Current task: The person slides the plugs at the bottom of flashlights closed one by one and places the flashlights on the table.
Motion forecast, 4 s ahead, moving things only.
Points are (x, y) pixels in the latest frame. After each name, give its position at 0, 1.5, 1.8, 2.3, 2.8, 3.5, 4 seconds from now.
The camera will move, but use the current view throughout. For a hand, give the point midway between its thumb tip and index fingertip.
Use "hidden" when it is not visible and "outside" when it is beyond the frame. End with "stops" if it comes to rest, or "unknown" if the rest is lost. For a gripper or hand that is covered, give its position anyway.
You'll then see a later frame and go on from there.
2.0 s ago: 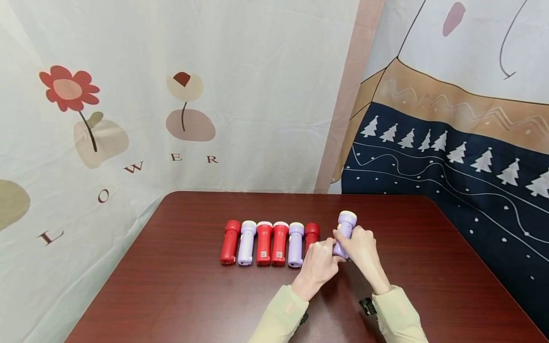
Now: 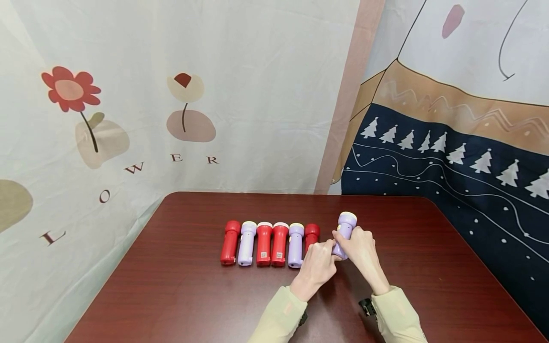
purple flashlight: (344, 235) (344, 235) (344, 235) (344, 236) (343, 237) (333, 241) (328, 248)
left hand: (328, 252) (328, 252) (327, 251) (327, 251) (327, 249) (307, 255) (307, 255)
right hand: (336, 236) (335, 236) (336, 236) (336, 237) (335, 237) (326, 241) (320, 249)

